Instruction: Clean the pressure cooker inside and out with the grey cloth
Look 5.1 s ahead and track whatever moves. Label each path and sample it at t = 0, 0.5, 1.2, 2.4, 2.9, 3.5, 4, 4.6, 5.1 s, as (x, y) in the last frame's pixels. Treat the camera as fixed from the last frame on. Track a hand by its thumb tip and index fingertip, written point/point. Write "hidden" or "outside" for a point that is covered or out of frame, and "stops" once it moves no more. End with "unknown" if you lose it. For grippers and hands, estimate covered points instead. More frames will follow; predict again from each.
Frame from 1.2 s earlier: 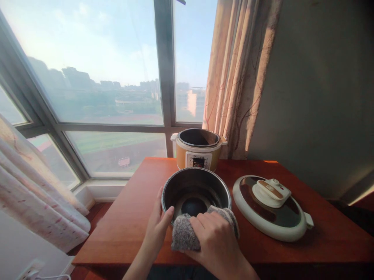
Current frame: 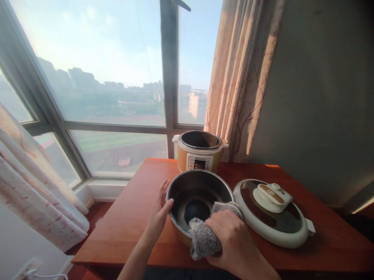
grey cloth: (208, 234) (199, 233) (202, 235) (195, 233) (203, 238) (203, 234) (196, 233) (210, 240) (204, 233)
left hand: (172, 195)/(167, 178) (176, 209)/(165, 191) (176, 202)/(182, 183) (175, 215)/(178, 196) (168, 205)/(180, 194) (173, 201)/(171, 187) (175, 212)/(180, 196) (172, 200)/(183, 186) (178, 207)/(173, 189)
right hand: (207, 248)/(206, 232) (191, 250)/(192, 230) (202, 251)/(199, 230) (190, 247)/(196, 239) (202, 258)/(202, 234) (200, 248)/(203, 233) (184, 256)/(197, 235) (207, 268)/(210, 234) (198, 253)/(207, 234)

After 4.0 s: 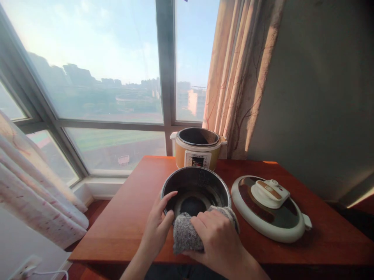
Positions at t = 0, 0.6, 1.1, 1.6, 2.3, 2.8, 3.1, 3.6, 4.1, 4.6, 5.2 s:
grey cloth: (193, 231) (207, 238) (201, 231) (193, 228) (205, 231) (201, 229) (197, 228) (193, 228) (201, 230) (199, 227) (190, 229)
left hand: (172, 210)/(177, 194) (169, 198)/(181, 184) (174, 205)/(170, 187) (170, 208)/(164, 190) (169, 194)/(175, 177) (169, 191)/(163, 176) (177, 207)/(170, 189) (172, 205)/(179, 190) (168, 194)/(180, 178) (174, 198)/(171, 183) (173, 207)/(180, 192)
right hand: (180, 254)/(194, 232) (203, 266)/(207, 232) (195, 251)/(204, 232) (183, 247)/(194, 228) (203, 254)/(205, 226) (198, 244)/(204, 229) (191, 242)/(198, 228) (187, 248)/(197, 227) (196, 248)/(204, 225) (193, 242)/(200, 225) (175, 248)/(188, 225)

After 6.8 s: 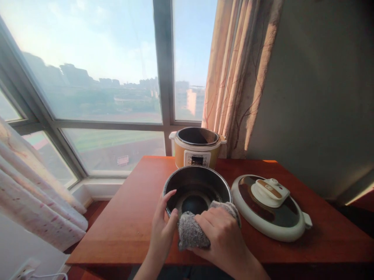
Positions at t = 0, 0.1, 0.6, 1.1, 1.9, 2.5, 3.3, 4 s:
grey cloth: (196, 229) (196, 229) (200, 230) (205, 230) (201, 232) (208, 233) (201, 231) (193, 235)
left hand: (177, 207)/(176, 192) (176, 207)/(178, 190) (170, 194)/(179, 181) (170, 187)/(175, 177) (176, 216)/(173, 193) (169, 198)/(178, 180) (165, 209)/(165, 190) (169, 210)/(176, 194)
right hand: (187, 247)/(196, 226) (185, 249)/(195, 226) (195, 252)/(199, 222) (202, 250)/(204, 224) (182, 252)/(188, 233) (199, 258)/(200, 229) (187, 252)/(197, 235) (174, 260)/(184, 234)

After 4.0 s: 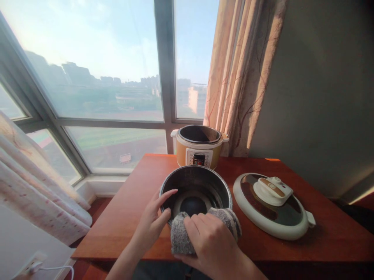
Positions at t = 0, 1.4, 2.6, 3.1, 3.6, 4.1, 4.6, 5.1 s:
grey cloth: (194, 232) (200, 233) (212, 228) (205, 229) (196, 234) (213, 229) (218, 224) (226, 230)
left hand: (170, 207)/(177, 192) (177, 214)/(172, 198) (171, 193)/(179, 175) (172, 203)/(164, 184) (171, 209)/(170, 183) (166, 201)/(177, 177) (170, 198)/(177, 178) (214, 267)/(232, 217)
right hand: (175, 257)/(186, 231) (185, 251)/(196, 235) (211, 252)/(211, 223) (195, 249)/(205, 231) (185, 264)/(196, 235) (214, 252)/(211, 224) (232, 227)/(239, 201) (241, 231)/(227, 227)

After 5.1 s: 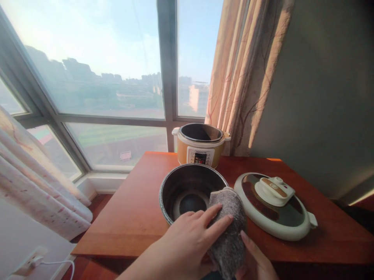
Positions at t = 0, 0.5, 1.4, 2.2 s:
grey cloth: (228, 230) (209, 199) (215, 206) hidden
right hand: (243, 231)/(228, 226) (223, 193)/(219, 187) (232, 196)/(228, 188) (231, 192)/(232, 183)

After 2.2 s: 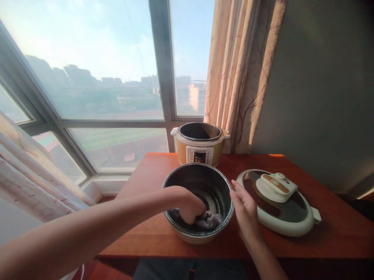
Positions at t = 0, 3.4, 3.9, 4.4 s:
grey cloth: hidden (200, 204) (201, 205) (211, 209)
right hand: (230, 190)/(232, 181) (228, 182)/(226, 177) (225, 198)/(228, 186) (229, 185)/(229, 176)

